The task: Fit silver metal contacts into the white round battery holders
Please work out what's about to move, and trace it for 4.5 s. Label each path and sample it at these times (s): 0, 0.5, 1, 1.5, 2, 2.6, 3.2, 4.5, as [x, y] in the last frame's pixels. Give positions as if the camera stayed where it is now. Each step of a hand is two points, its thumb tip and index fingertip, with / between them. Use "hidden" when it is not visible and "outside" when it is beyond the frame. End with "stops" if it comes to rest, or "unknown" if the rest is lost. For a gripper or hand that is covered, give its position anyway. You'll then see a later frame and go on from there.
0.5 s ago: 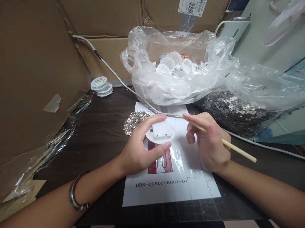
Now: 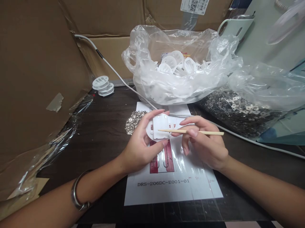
wooden stick: [191, 132] [182, 135] stops
left hand: [170, 141]/[164, 112] [171, 141]/[163, 112] [171, 140]/[163, 114] [173, 142]/[162, 117] [174, 142]/[162, 117] [172, 140]/[161, 114] [172, 139]/[161, 116] [167, 134]/[162, 118]
right hand: [189, 130]/[182, 128] [182, 138]/[178, 137] [178, 137]/[174, 135] [178, 136]/[174, 137] [179, 137]/[175, 136] [177, 137]/[173, 142] [177, 134]/[171, 134] [176, 135]/[171, 136]

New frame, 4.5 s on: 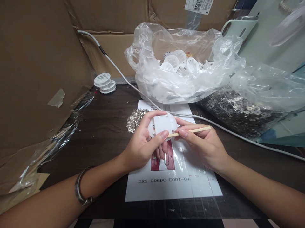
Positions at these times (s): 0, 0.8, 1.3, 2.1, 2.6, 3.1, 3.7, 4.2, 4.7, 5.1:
wooden stick: [182, 133] [189, 124] [189, 125] [206, 125] [195, 123] [189, 125] [198, 132] [198, 137] [197, 137] [201, 133]
white round battery holder: [163, 126] [165, 127] [164, 126] [163, 127] [165, 129] [170, 125] [172, 132] [171, 131] [171, 130] [169, 128]
left hand: [169, 132]/[164, 116] [175, 141]/[166, 116] [170, 136]/[165, 116] [168, 132]/[165, 116] [167, 128]/[167, 115] [161, 134]/[175, 119] [175, 147]/[168, 108] [176, 146]/[168, 115] [178, 145]/[168, 118] [171, 141]/[168, 110]
right hand: [178, 132]/[173, 133] [192, 119]/[186, 122] [190, 121]/[186, 123] [214, 106]/[204, 127] [203, 110]/[192, 124] [182, 120]/[185, 138] [185, 131]/[193, 144] [184, 127]/[189, 143] [184, 126]/[186, 142] [183, 130]/[184, 140]

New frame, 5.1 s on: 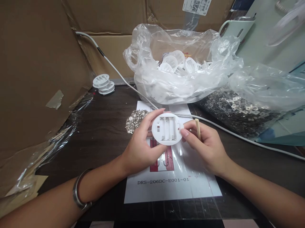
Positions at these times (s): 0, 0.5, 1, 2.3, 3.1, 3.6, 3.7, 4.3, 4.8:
wooden stick: [199, 134] [199, 135] [200, 127] [172, 64] [181, 73] [186, 61] [203, 33] [169, 114] [164, 114]
white round battery holder: [167, 129] [166, 127] [136, 94] [94, 75] stops
white round battery holder: hidden hidden hidden hidden hidden [172, 61] [177, 39] [140, 115] [140, 114]
left hand: [170, 141]/[166, 111] [170, 142]/[167, 111] [146, 101]/[131, 87] [124, 94]/[122, 92] [144, 113]/[146, 112] [142, 111]/[143, 113] [142, 111]/[143, 110] [149, 120]/[143, 100] [150, 121]/[145, 99]
right hand: [181, 130]/[182, 140] [180, 130]/[178, 137] [182, 125]/[179, 129] [170, 76]/[170, 73] [172, 83]/[175, 87] [182, 69]/[180, 75] [188, 46]/[184, 53] [158, 126]/[154, 119] [157, 122]/[157, 122]

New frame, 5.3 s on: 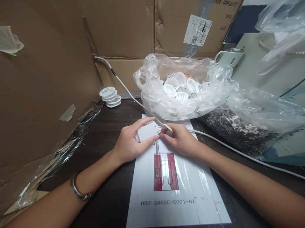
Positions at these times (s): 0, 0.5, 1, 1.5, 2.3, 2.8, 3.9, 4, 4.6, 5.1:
wooden stick: [171, 129] [176, 128] [184, 135] [184, 134] [185, 133] [182, 134] stops
white round battery holder: [147, 130] [144, 127] [151, 128] [148, 128] [154, 136] [153, 137] [157, 142] [156, 142] stops
small silver metal contact: hidden [160, 131] [163, 138] [165, 137] [164, 136] [161, 138] [160, 138] [160, 138] [162, 137] [162, 136]
left hand: [157, 136]/[155, 120] [152, 130]/[148, 118] [157, 141]/[153, 117] [152, 127]/[156, 132] [156, 133]/[158, 130] [152, 136]/[155, 134] [155, 141]/[159, 141] [154, 140]/[158, 139] stops
right hand: [162, 135]/[163, 137] [162, 130]/[160, 134] [164, 137]/[167, 139] [166, 136]/[169, 136] [166, 135]/[169, 134] [162, 136]/[164, 138] stops

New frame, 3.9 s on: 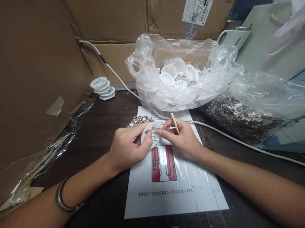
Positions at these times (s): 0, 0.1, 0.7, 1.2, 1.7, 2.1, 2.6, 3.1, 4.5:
wooden stick: [177, 127] [177, 127] [178, 127] [178, 126] [181, 126] [181, 126] [177, 127] [178, 128] [171, 124]
white round battery holder: [152, 134] [152, 134] [150, 133] [150, 134] [150, 134] [151, 134] [150, 135] [149, 135] [143, 133]
left hand: [150, 134]/[154, 133] [149, 132]/[154, 131] [148, 130]/[152, 129] [148, 131]/[153, 130] [151, 130]/[156, 121] [156, 135]/[156, 126] [158, 133]/[155, 129] [157, 132]/[155, 128] [155, 132]/[153, 124]
right hand: [156, 132]/[162, 132] [157, 132]/[161, 133] [159, 129]/[162, 132] [159, 129]/[162, 131] [161, 130]/[160, 126] [160, 129]/[160, 127] [158, 131]/[157, 128] [161, 127]/[159, 128] [170, 122]/[169, 125]

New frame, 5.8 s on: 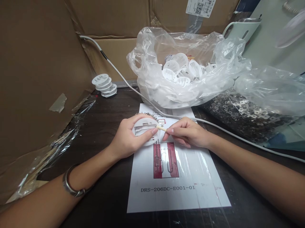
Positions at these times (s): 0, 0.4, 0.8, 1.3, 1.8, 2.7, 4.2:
left hand: [156, 129]/[155, 124] [157, 130]/[156, 125] [158, 134]/[157, 128] [158, 132]/[157, 131] [155, 124]/[157, 127] [160, 134]/[158, 127] [157, 127]/[158, 130]

